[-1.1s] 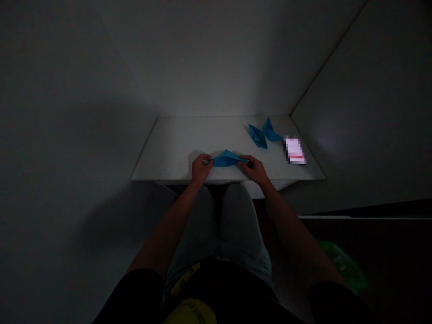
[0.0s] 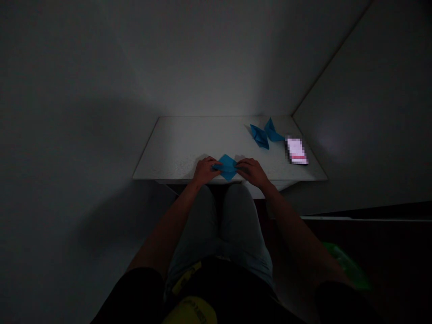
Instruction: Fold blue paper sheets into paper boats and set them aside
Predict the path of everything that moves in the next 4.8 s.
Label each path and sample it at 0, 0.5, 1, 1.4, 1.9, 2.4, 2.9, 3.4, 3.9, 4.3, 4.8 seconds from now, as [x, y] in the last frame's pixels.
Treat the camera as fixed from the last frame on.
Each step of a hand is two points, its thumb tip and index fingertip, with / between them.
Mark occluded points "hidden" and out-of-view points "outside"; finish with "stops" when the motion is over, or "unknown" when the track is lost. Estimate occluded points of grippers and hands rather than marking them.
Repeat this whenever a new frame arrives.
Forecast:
blue paper boat: [227, 167] [228, 169] [228, 175] [229, 160] [229, 159] [230, 158] [232, 157] [232, 156] [223, 157] [224, 160] [226, 160]
left hand: [222, 170]/[222, 165] [219, 166]/[221, 159] [220, 182]/[226, 174] [222, 157]/[222, 154] [226, 162]/[219, 158] [227, 165]/[227, 161] [225, 163]/[224, 157] [224, 161]/[224, 157] [217, 159]/[218, 152] [222, 161]/[220, 155] [219, 155]/[220, 157]
right hand: [236, 170]/[234, 168] [236, 165]/[232, 160] [236, 181]/[230, 172] [238, 158]/[237, 156] [239, 159]/[239, 159] [226, 158]/[229, 152] [227, 160]/[229, 151] [226, 162]/[229, 152] [230, 159]/[228, 155] [229, 159]/[230, 155] [232, 156]/[234, 159]

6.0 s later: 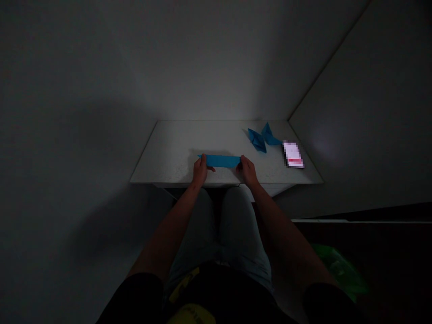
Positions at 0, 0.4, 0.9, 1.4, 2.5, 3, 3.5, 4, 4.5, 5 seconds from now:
blue paper boat: [222, 161] [222, 164] [223, 163] [258, 142] [253, 144] [253, 144] [253, 144] [253, 144] [253, 143] [257, 142]
blue paper boat: [257, 140] [257, 140] [257, 140] [257, 140] [257, 140] [264, 136] stops
left hand: [205, 153]/[209, 162] [204, 153]/[210, 162] [202, 153]/[212, 159] [207, 154]/[214, 160] [211, 155]/[215, 161] [212, 155]/[215, 161] [212, 155]/[215, 161] [213, 156]/[215, 162] [215, 157]/[215, 161] [216, 158]/[215, 162]
right hand: [241, 155]/[237, 163] [234, 172]/[234, 168] [239, 173]/[235, 172] [263, 155]/[261, 155] [267, 147]/[266, 145] [269, 145]/[271, 139] [274, 140]/[275, 136] [263, 152]/[263, 148] [263, 147]/[264, 148] [270, 146]/[275, 143]

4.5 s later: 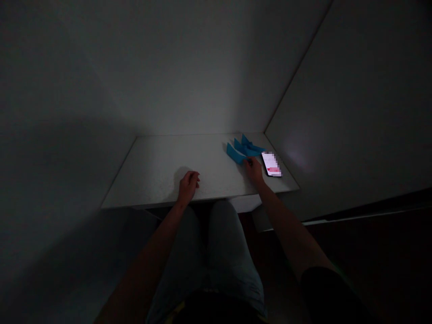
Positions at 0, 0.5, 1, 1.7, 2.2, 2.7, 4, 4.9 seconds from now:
blue paper boat: [236, 155] [239, 153] [239, 152] [198, 167] [207, 172] [209, 174] [206, 175] [206, 182]
left hand: [198, 172]/[198, 175] [199, 173]/[199, 176] [199, 173]/[199, 176] [198, 170]/[189, 163] [202, 174]/[200, 167] [205, 176]/[202, 171] [201, 173]/[200, 178] [201, 175]/[196, 173]
right hand: [244, 159]/[246, 159] [251, 157]/[255, 153] [246, 157]/[248, 157] [205, 183]/[205, 182] [206, 176]/[208, 171] [208, 176]/[210, 175] [210, 173]/[211, 168] [207, 176]/[208, 170]

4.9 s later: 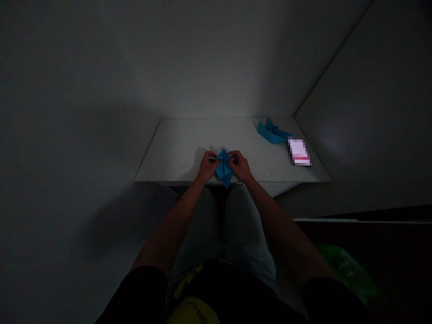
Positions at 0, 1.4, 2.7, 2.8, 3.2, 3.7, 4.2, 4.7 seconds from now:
blue paper boat: [224, 167] [220, 162] [222, 158] [224, 158] [232, 163] [227, 163] [229, 158] [226, 159]
left hand: [220, 159]/[216, 157] [217, 142]/[215, 148] [214, 146]/[213, 150] [216, 146]/[215, 151] [228, 157]/[227, 159] [218, 150]/[217, 153] [204, 147]/[203, 150] [204, 136]/[201, 135]
right hand: [226, 160]/[228, 154] [223, 160]/[226, 157] [229, 158]/[233, 152] [231, 156]/[234, 152] [230, 155]/[232, 154] [243, 151]/[242, 157] [257, 146]/[258, 153] [258, 152]/[260, 156]

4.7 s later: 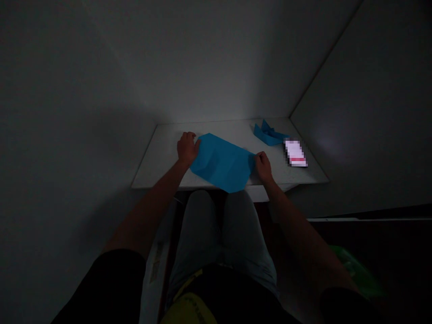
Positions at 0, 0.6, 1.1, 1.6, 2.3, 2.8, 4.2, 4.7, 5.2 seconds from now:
blue paper boat: [223, 163] [222, 166] [221, 166] [215, 158] [171, 159] [167, 160] stops
blue paper boat: [267, 138] [267, 138] [267, 138] [267, 138] [265, 137] [227, 153] [227, 167] [228, 167] [231, 169]
left hand: [200, 141]/[198, 139] [222, 172]/[219, 157] [219, 169]/[217, 154] [215, 167]/[209, 153] [169, 169]/[173, 161] [210, 155]/[205, 146] [228, 160]/[228, 155] [228, 154]/[229, 158] [237, 154]/[237, 155]
right hand: [255, 154]/[257, 159] [233, 163]/[230, 157] [218, 151]/[222, 143] [220, 146]/[226, 136] [268, 144]/[270, 140] [238, 159]/[236, 157] [233, 165]/[230, 161] [229, 164]/[231, 161] [234, 161]/[236, 159]

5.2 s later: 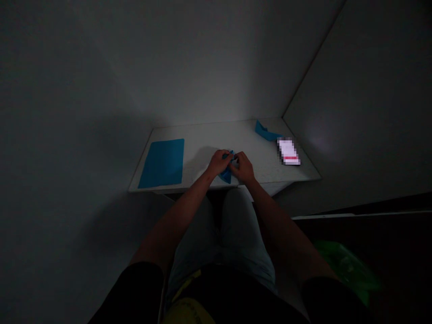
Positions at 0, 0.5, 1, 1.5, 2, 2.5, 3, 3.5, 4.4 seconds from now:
blue paper boat: [227, 169] [231, 165] [230, 162] [226, 165] [226, 163] [223, 160] [218, 156] [220, 157] [225, 152]
left hand: [232, 155]/[232, 156] [230, 163]/[227, 159] [233, 165]/[225, 157] [227, 155]/[224, 152] [216, 144]/[217, 146] [199, 144]/[200, 146] [191, 140]/[191, 141] [204, 142]/[199, 144] [208, 143]/[208, 146]
right hand: [229, 161]/[231, 160] [237, 156]/[236, 159] [237, 153]/[238, 155] [234, 155]/[234, 156] [235, 154]/[235, 156] [243, 151]/[243, 153] stops

